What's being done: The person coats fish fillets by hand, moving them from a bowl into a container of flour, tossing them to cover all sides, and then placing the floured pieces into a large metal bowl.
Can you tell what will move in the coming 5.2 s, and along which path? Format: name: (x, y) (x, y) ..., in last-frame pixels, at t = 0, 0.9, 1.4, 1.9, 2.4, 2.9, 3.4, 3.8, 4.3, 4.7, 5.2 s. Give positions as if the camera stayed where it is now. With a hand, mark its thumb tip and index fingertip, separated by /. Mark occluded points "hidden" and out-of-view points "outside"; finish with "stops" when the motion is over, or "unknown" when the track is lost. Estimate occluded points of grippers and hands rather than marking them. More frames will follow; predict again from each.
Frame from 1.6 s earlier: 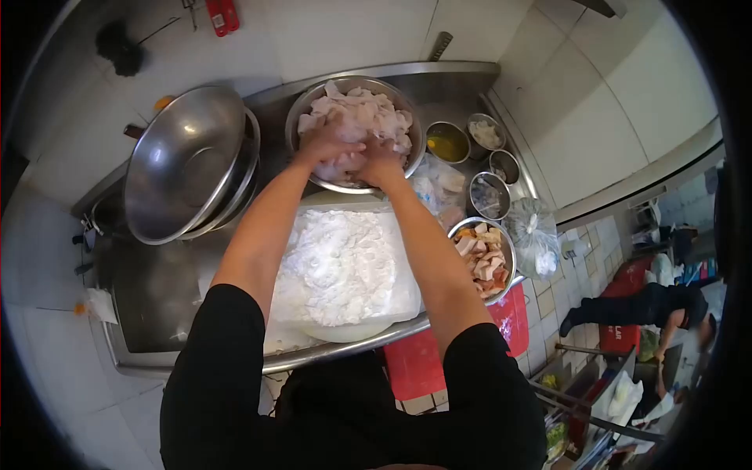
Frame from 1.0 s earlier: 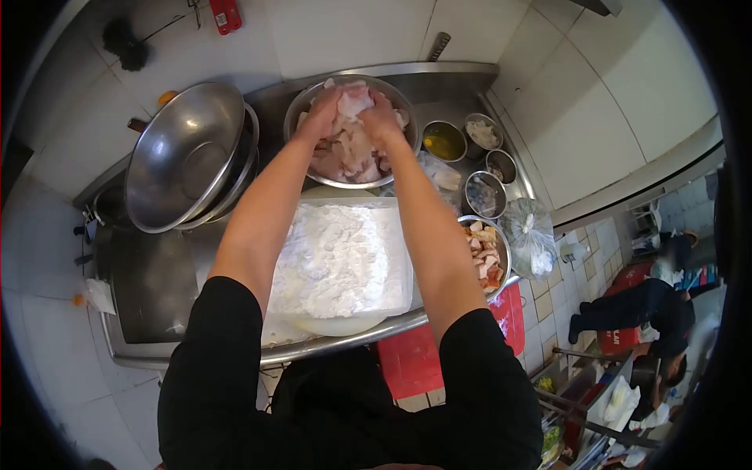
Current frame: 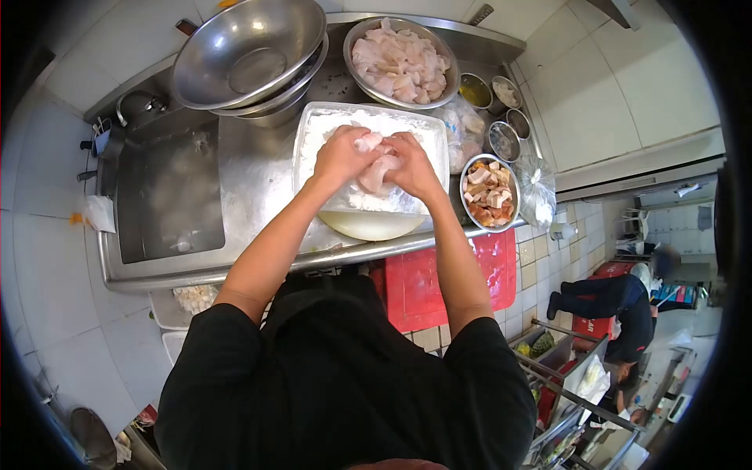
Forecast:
handful of fish fillets: (375, 162) (366, 153) (368, 171) (365, 170) (366, 142) (359, 143) (370, 168) (375, 144) (377, 149) (388, 167) (385, 158)
left hand: (377, 155)/(363, 130) (369, 196)/(363, 154) (363, 144)/(358, 126) (349, 191)/(357, 138) (340, 151)/(341, 122) (359, 158)/(348, 123) (352, 194)/(352, 138) (360, 159)/(358, 135) (365, 164)/(361, 122) (361, 188)/(362, 126) (361, 166)/(363, 134)
right hand: (386, 172)/(387, 139) (372, 182)/(374, 160) (376, 132)/(383, 123) (372, 186)/(371, 135) (386, 149)/(390, 123) (370, 152)/(368, 129) (382, 202)/(394, 146) (399, 159)/(396, 132) (388, 154)/(385, 129) (409, 184)/(416, 148) (399, 168)/(393, 148)

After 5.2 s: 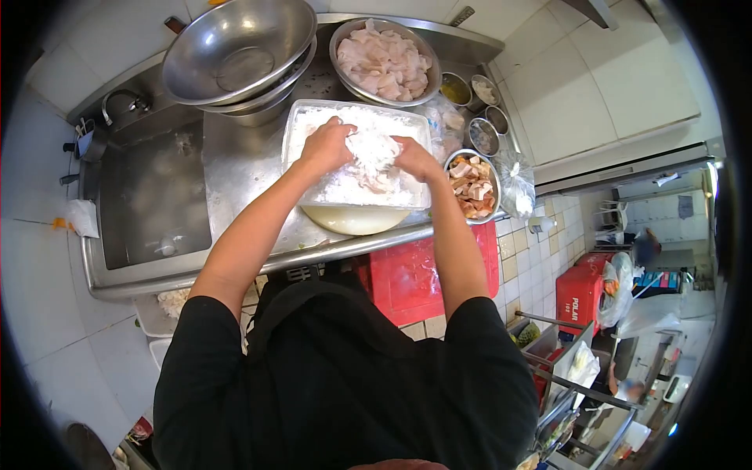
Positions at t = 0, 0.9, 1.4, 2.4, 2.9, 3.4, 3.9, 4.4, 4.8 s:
handful of fish fillets: (372, 153) (362, 136) (339, 151) (360, 135) (356, 151) (384, 144) (382, 143) (385, 144) (406, 146)
left hand: (350, 160)/(352, 129) (349, 152)/(340, 130) (330, 174)/(325, 138) (330, 154)/(327, 140) (337, 172)/(340, 130) (325, 164)/(319, 141) (332, 169)/(331, 132) (354, 176)/(355, 151) (371, 157)/(378, 141)
right hand: (386, 162)/(379, 143) (381, 149)/(387, 128) (358, 156)/(351, 129) (378, 128)/(393, 109) (362, 163)/(366, 134) (400, 150)/(405, 129) (389, 155)/(398, 135) (396, 152)/(402, 137) (426, 137)/(424, 133)

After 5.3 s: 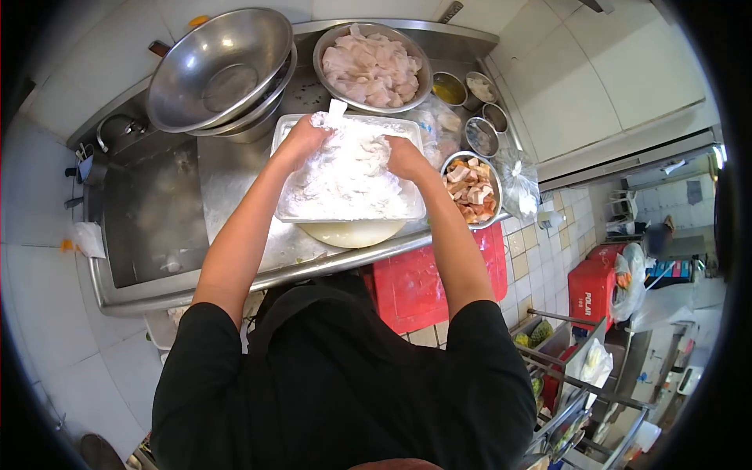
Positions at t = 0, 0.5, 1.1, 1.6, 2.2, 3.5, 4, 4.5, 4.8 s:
handful of fish fillets: (374, 153) (398, 146) (417, 167) (395, 142) (390, 148) (426, 151) (427, 152) (421, 169) (410, 153)
left hand: (332, 130)/(328, 123) (376, 136)/(376, 129) (354, 128)/(346, 125) (366, 148)/(372, 146) (370, 156)/(372, 145) (375, 132)/(378, 123) (386, 151)/(386, 140) (371, 127)/(371, 119) (399, 126)/(406, 118)
right hand: (392, 157)/(386, 140) (407, 146)/(400, 137) (422, 160)/(412, 151) (398, 144)/(401, 133) (394, 155)/(400, 142) (427, 156)/(426, 144) (429, 152)/(424, 141) (422, 164)/(416, 156) (423, 157)/(406, 148)

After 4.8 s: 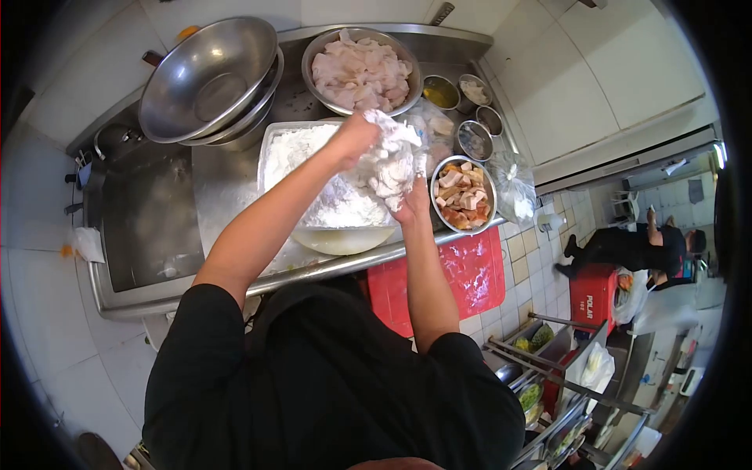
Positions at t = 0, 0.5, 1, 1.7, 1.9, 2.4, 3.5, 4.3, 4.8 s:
handful of fish fillets: (395, 160) (419, 166) (416, 170) (322, 114) (280, 62) (212, 89) stops
handful of floured fish fillets: hidden hidden hidden hidden hidden hidden (399, 149) (385, 180) (411, 159)
left hand: (382, 133)/(391, 123) (367, 159)/(365, 150) (381, 127)/(382, 121) (282, 110)/(270, 83) (208, 131)/(204, 116) (188, 149)/(192, 145) (348, 171)/(350, 165) (338, 141)/(342, 132) (348, 144)/(351, 134)
right hand: (410, 163)/(392, 154) (419, 166)/(417, 156) (416, 174)/(415, 161) (323, 120)/(311, 110) (258, 68)/(255, 58) (214, 98)/(199, 87) (395, 155)/(398, 143) (383, 184)/(389, 174) (406, 164)/(404, 148)

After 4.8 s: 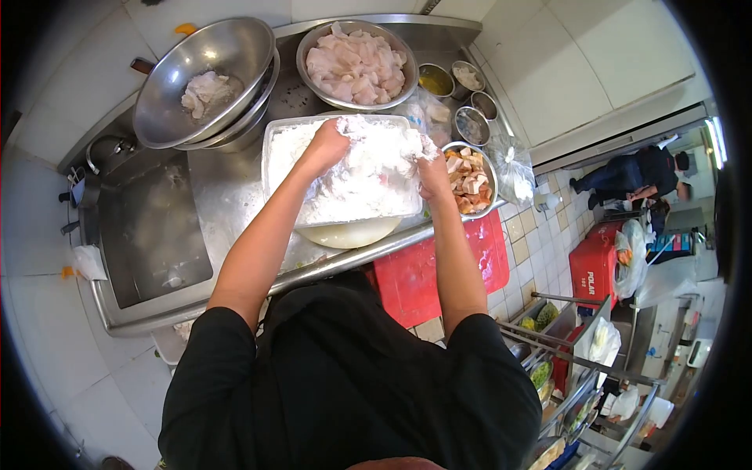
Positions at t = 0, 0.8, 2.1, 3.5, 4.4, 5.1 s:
handful of floured fish fillets: (416, 148) (383, 161) (395, 144) (214, 104) stops
left hand: (354, 137)/(355, 126) (353, 164)/(351, 160) (379, 145)/(377, 132) (188, 160)/(181, 139) (187, 157)/(173, 139) (329, 171)/(328, 143)
right hand: (411, 153)/(408, 138) (391, 167)/(404, 149) (408, 138)/(396, 131) (200, 90)/(204, 80) (223, 80)/(226, 66) (347, 170)/(352, 143)

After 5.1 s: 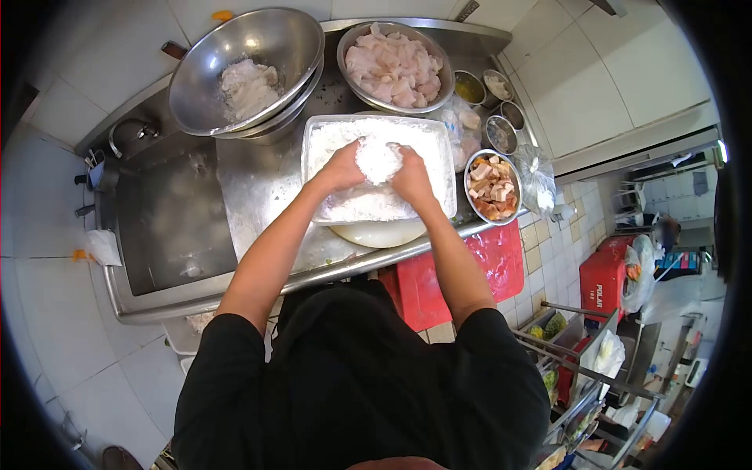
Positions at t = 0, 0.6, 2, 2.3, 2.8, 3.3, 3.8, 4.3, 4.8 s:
handful of floured fish fillets: (377, 160) (385, 151) (353, 160) (371, 145) (386, 142) (380, 125) (230, 41) (255, 78) (255, 78)
left hand: (371, 171)/(371, 143) (341, 165)/(336, 142) (332, 175)/(338, 158) (338, 165)/(340, 149) (349, 138)/(353, 129) (359, 120)/(353, 103) (256, 184)/(255, 172) (266, 190)/(265, 177) (335, 189)/(345, 171)
right hand: (388, 170)/(394, 145) (421, 157)/(437, 139) (380, 155)/(374, 151) (398, 154)/(400, 141) (403, 156)/(399, 140) (379, 132)/(378, 121) (224, 51)/(220, 37) (280, 62)/(288, 45) (389, 187)/(391, 168)

